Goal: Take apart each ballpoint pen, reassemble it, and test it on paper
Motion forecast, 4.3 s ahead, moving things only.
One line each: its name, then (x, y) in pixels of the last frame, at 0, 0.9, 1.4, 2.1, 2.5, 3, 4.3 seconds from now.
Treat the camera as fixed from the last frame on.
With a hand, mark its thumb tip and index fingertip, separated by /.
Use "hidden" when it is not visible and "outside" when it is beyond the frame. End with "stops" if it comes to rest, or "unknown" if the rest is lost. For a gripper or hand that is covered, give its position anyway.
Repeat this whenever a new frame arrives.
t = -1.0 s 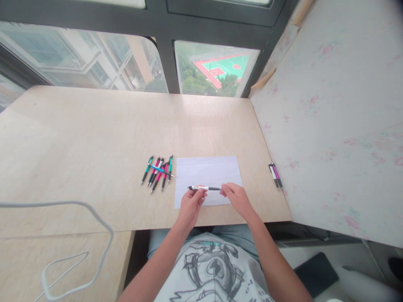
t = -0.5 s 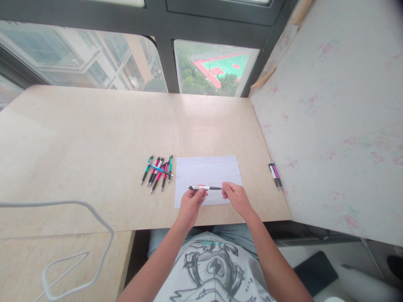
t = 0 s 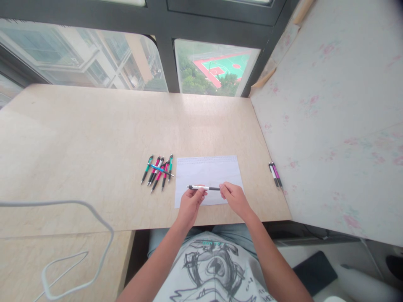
white pen with black grip: (205, 188) (214, 195) (233, 180) (236, 179) (234, 179) (233, 177) (211, 169)
white sheet of paper: (208, 180) (208, 180) (208, 179) (216, 179) (220, 180) stops
left hand: (203, 189)/(204, 187) (216, 192)/(217, 199) (196, 189)/(199, 184) (204, 192)/(209, 188) (193, 190)/(199, 184) (194, 189)/(195, 180) (193, 189)/(195, 180)
right hand: (221, 185)/(224, 197) (214, 187)/(211, 186) (239, 175)/(244, 169) (242, 174)/(246, 167) (241, 172)/(244, 166) (240, 170)/(244, 165) (207, 164)/(204, 163)

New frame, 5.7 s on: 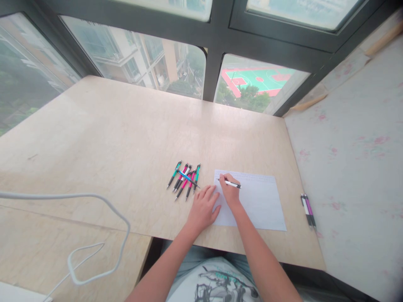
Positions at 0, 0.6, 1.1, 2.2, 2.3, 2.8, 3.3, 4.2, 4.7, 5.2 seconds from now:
white pen with black grip: (229, 183) (228, 183) (228, 183) (229, 183) (229, 183) (233, 183) (246, 193) (253, 209) (256, 211) (250, 207)
right hand: (221, 175)/(220, 182) (220, 176)/(220, 184) (221, 175)/(220, 183) (222, 175)/(221, 183) (222, 175)/(221, 184) (227, 175)/(225, 183) (235, 184)/(234, 189) (251, 204)/(256, 189) (259, 199)/(255, 191) (260, 201)/(261, 193)

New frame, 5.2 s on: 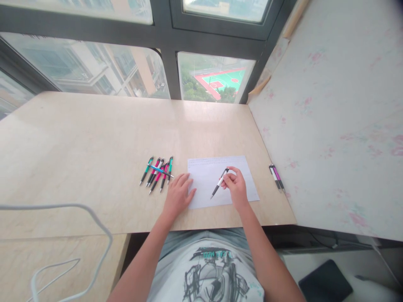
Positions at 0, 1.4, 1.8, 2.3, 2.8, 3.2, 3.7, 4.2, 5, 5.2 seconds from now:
white pen with black grip: (219, 184) (236, 185) (265, 178) (258, 179) (257, 180) (271, 173) (272, 173) (270, 173) (271, 178) (271, 178)
left hand: (193, 189)/(194, 182) (190, 188)/(193, 180) (191, 187)/(193, 179) (191, 187)/(193, 179) (190, 186)/(192, 179) (190, 186)/(192, 178) (190, 186)/(192, 178) (190, 186)/(191, 179) (181, 187)/(185, 181) (160, 178)/(165, 173)
right hand: (225, 176)/(228, 170) (235, 182)/(234, 177) (266, 182)/(263, 179) (265, 183)/(265, 180) (261, 186)/(258, 187) (274, 179)/(272, 180) (274, 178)/(273, 179) (273, 179)/(273, 180) (244, 182)/(242, 181) (232, 184)/(230, 184)

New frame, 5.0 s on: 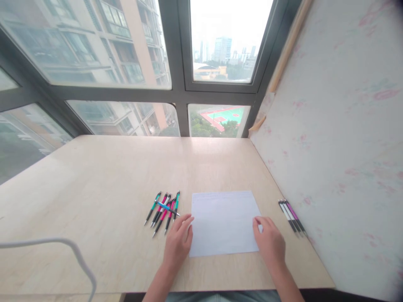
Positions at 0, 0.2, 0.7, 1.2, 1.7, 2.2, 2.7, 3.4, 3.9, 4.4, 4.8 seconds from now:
blue pen: (166, 207) (166, 207) (167, 207) (191, 218) (212, 231) (212, 233) (207, 232) (206, 227) (201, 234) (201, 232) (199, 231)
silver pen tip cone: hidden hidden hidden (207, 209) (231, 222) (232, 224) hidden hidden hidden hidden (219, 229)
black rubber pen grip: hidden hidden hidden (201, 213) (225, 225) (226, 227) (220, 230) (217, 229) (215, 233) (213, 233) (212, 229)
left hand: (188, 227)/(193, 219) (168, 215)/(174, 209) (165, 209)/(170, 209) (189, 222)/(196, 215) (208, 236)/(211, 227) (210, 239)/(210, 228) (211, 235)/(212, 228) (210, 227)/(211, 226) (208, 234)/(215, 232) (207, 229)/(213, 231) (204, 229)/(210, 228)
right hand: (257, 221)/(256, 220) (244, 224)/(242, 224) (245, 224)/(241, 225) (238, 224)/(236, 230) (219, 222)/(225, 240) (223, 220)/(228, 241) (225, 221)/(231, 241) (225, 228)/(224, 240) (220, 224)/(227, 244) (220, 228)/(226, 245) (218, 231)/(216, 229)

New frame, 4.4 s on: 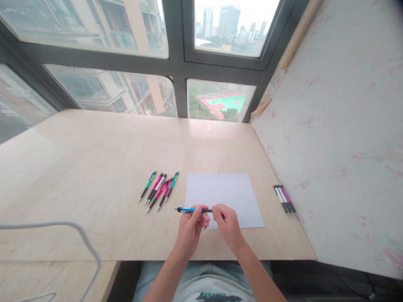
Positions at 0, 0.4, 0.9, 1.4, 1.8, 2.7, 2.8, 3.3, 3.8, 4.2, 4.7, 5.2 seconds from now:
silver pen tip cone: hidden (213, 207) (214, 207) (213, 206) (215, 205) (224, 190) (217, 189) (212, 187) (213, 188) (215, 186) (213, 187) (217, 195)
left hand: (201, 207)/(207, 210) (199, 207)/(204, 207) (197, 206)/(202, 205) (197, 206)/(201, 205) (199, 206)/(200, 206) (197, 206)/(198, 205) (198, 206)/(199, 205) (198, 208)/(199, 206) (198, 208)/(200, 206) (198, 208)/(199, 206) (199, 207)/(200, 205) (205, 210)/(207, 208)
right hand: (215, 207)/(219, 222) (213, 209)/(211, 208) (213, 208)/(213, 201) (213, 207)/(214, 205) (215, 206)/(214, 207) (226, 191)/(223, 191) (220, 190)/(217, 190) (215, 188)/(212, 189) (215, 188)/(213, 190) (216, 188)/(216, 189) (218, 190)/(215, 192) (218, 207)/(215, 211)

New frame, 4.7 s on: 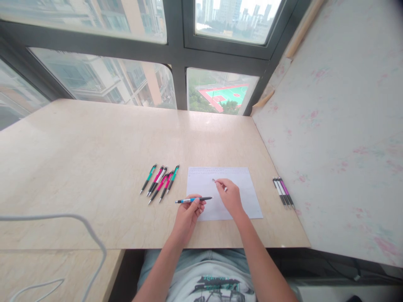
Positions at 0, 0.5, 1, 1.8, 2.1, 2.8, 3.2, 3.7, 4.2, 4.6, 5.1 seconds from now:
blue pen: (193, 200) (199, 200) (197, 199) (195, 199) (194, 200) (202, 204) (206, 206) (208, 211) stops
silver pen tip cone: (214, 180) (218, 188) stops
black rubber pen grip: (206, 198) (212, 200) (215, 199) (224, 188) (219, 185) stops
black pen front barrel: hidden hidden (207, 199) (208, 198) (207, 199) (216, 207) (219, 208) (222, 210) (223, 209) (223, 212) (225, 212)
left hand: (200, 199)/(200, 198) (206, 202)/(207, 200) (203, 199)/(204, 198) (201, 200)/(202, 197) (201, 200)/(202, 197) (209, 206)/(209, 204) (210, 209)/(211, 206) (210, 207)/(215, 210) (212, 208)/(214, 209) stops
right hand: (218, 183)/(215, 184) (218, 199)/(215, 203) (219, 202)/(217, 200) (229, 193)/(227, 194) (221, 189)/(222, 193) (221, 204)/(220, 214) (225, 202)/(225, 219) (223, 206)/(223, 221) (226, 207)/(226, 214) (226, 211)/(227, 218) (224, 216)/(224, 210)

